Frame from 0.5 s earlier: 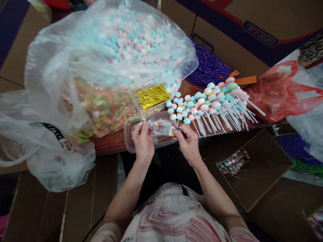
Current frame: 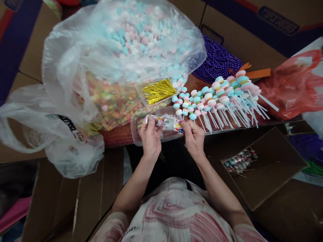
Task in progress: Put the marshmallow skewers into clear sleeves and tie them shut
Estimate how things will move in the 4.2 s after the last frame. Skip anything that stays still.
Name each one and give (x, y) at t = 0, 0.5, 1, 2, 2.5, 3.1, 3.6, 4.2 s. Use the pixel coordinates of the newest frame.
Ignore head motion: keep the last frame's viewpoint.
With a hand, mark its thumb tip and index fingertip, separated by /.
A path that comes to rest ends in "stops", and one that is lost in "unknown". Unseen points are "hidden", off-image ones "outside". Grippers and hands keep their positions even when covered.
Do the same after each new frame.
pastel marshmallow skewer: hidden hidden hidden hidden hidden hidden (189, 124) (179, 132)
left hand: (155, 115)/(152, 119) (157, 116)/(155, 119) (153, 114)/(152, 118) (157, 113)/(155, 120) (147, 108)/(148, 116) (143, 107)/(148, 117) (141, 106)/(145, 116) (146, 110)/(149, 117)
right hand: (184, 122)/(187, 135) (171, 136)/(171, 133) (177, 139)/(181, 129) (175, 132)/(171, 133) (192, 121)/(192, 124) (202, 114)/(200, 115) (199, 139)/(196, 140) (195, 142)/(191, 144)

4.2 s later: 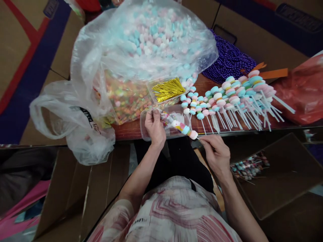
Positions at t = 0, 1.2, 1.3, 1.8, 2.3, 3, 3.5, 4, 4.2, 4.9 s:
clear printed sleeve: (169, 120) (165, 115) (165, 115) (169, 114) (165, 114) (165, 116) (159, 113) (141, 107) (134, 104) (140, 104)
pastel marshmallow skewer: (186, 130) (174, 125) (173, 124) (173, 119) (171, 121) (166, 117) (158, 112) (144, 110) (136, 106) (140, 105)
left hand: (156, 106)/(158, 114) (167, 111)/(170, 117) (166, 111)/(171, 117) (180, 119)/(180, 121) (168, 111)/(171, 116) (170, 114)/(173, 117) (168, 116)/(169, 118) (153, 116)/(154, 115) (144, 112)/(147, 113) (143, 113)/(144, 120)
right hand: (202, 140)/(198, 142) (184, 136)/(184, 141) (183, 136)/(184, 141) (179, 132)/(181, 139) (179, 132)/(179, 138) (177, 128)/(175, 133) (172, 133)/(172, 140) (156, 123)/(160, 134) (161, 104)/(161, 111) (161, 87)/(160, 88)

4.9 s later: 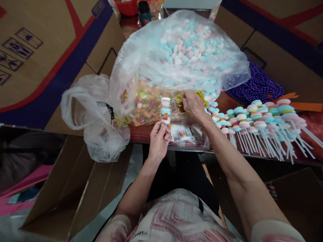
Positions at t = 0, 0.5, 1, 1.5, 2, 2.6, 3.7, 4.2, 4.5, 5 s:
clear printed sleeve: (166, 112) (165, 112) (166, 113) (170, 111) (189, 117) (199, 127) (200, 151) (230, 149) (277, 185) hidden
pastel marshmallow skewer: (166, 114) (165, 113) (166, 114) (170, 113) (188, 118) (198, 128) (201, 150) (230, 150) (277, 185) hidden
gold twist tie: hidden hidden (186, 92) (196, 92) (187, 131) (191, 140) (218, 148) (224, 160) (260, 192) hidden
left hand: (168, 123)/(165, 128) (168, 122)/(166, 126) (168, 124)/(162, 125) (173, 123)/(166, 125) (188, 132)/(182, 132) (194, 136)/(189, 137) (207, 140)/(210, 150) (241, 174)/(237, 185) (203, 151)/(206, 149) (180, 134)/(177, 132)
right hand: (184, 98)/(181, 98) (185, 103)/(182, 101) (187, 96)/(185, 97) (190, 94)/(194, 88) (187, 133)/(187, 136) (193, 138)/(194, 140) (216, 149)/(213, 153) (234, 183)/(228, 178) (253, 194)/(240, 188) (201, 158)/(201, 150)

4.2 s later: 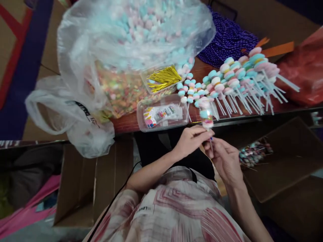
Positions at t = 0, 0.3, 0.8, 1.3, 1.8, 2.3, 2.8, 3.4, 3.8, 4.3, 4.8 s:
clear printed sleeve: (206, 113) (258, 136) hidden hidden hidden hidden hidden hidden hidden hidden hidden
pastel marshmallow skewer: (206, 114) (258, 136) hidden hidden hidden hidden hidden hidden hidden hidden hidden
gold twist tie: (202, 125) (244, 147) hidden hidden hidden hidden hidden hidden hidden hidden hidden
clear printed sleeve: hidden hidden (169, 110) (167, 106) (166, 109) (170, 113) (175, 115) (174, 117) (176, 117) (176, 116) (168, 111)
left hand: (217, 133)/(216, 144) (184, 123)/(187, 120) (163, 114)/(158, 113) (161, 110)/(157, 109) (156, 101)/(159, 104) (176, 110)/(174, 112) (172, 110)/(175, 115) (165, 109)/(166, 111) (164, 109)/(163, 112) (163, 107)/(163, 115) (155, 98)/(155, 105)
right hand: (213, 143)/(208, 140) (238, 150)/(226, 149) (181, 129)/(183, 123) (186, 127)/(187, 124) (183, 125)/(181, 121) (180, 114)/(181, 121) (186, 114)/(186, 125) (190, 113)/(190, 129) (193, 115)/(192, 127) (194, 113)/(194, 129) (193, 108)/(191, 111)

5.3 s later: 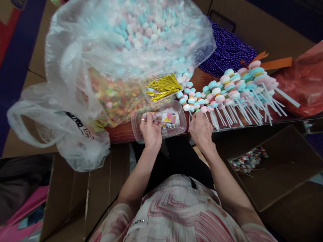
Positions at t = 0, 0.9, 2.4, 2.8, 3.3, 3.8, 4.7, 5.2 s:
clear printed sleeve: (164, 119) (166, 122) (160, 118) (159, 121) (148, 116) (149, 114) (157, 115) (152, 113)
pastel marshmallow skewer: (183, 101) (167, 103) (180, 130) (176, 130) (165, 128) (161, 126) (162, 121) (158, 121)
left hand: (149, 108)/(150, 115) (156, 114)/(156, 119) (143, 105)/(145, 114) (144, 108)/(146, 116) (154, 112)/(156, 117) (148, 110)/(157, 115) (167, 115)/(168, 120) (150, 105)/(157, 110)
right hand: (195, 119)/(191, 119) (178, 125)/(179, 131) (202, 142)/(199, 146) (198, 141)/(197, 146) (185, 141)/(184, 144) (176, 140)/(177, 146) (173, 138)/(169, 138) (172, 135)/(170, 138)

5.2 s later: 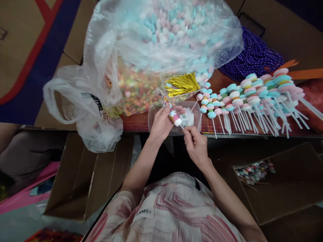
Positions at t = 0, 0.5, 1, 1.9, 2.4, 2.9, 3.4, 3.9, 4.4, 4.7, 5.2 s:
clear printed sleeve: (169, 108) (167, 107) (167, 109) (165, 109) (162, 106) (153, 100) (147, 96) (150, 93) (153, 94) (159, 93) (164, 97)
pastel marshmallow skewer: (174, 116) (172, 115) (171, 114) (164, 108) (161, 105) (154, 101) (148, 97) (150, 95) (154, 95) (159, 95) (163, 99)
gold twist tie: hidden hidden hidden hidden hidden hidden hidden hidden (178, 75) (161, 108) (161, 113)
left hand: (169, 99)/(174, 105) (172, 102)/(176, 109) (165, 99)/(170, 106) (170, 105)/(173, 109) (172, 110)/(174, 111) (168, 109)/(173, 110) (157, 105)/(157, 110) (156, 104)/(159, 107) (157, 104)/(152, 109) (162, 108)/(156, 109) (161, 108)/(158, 115)
right hand: (186, 131)/(183, 134) (182, 130)/(178, 132) (181, 127)/(178, 130) (177, 127)/(173, 130) (175, 129)/(175, 135) (168, 116)/(170, 126) (178, 88)/(175, 92) (178, 82)/(175, 84) (179, 76)/(175, 71) (163, 108)/(166, 109) (163, 113)/(168, 116)

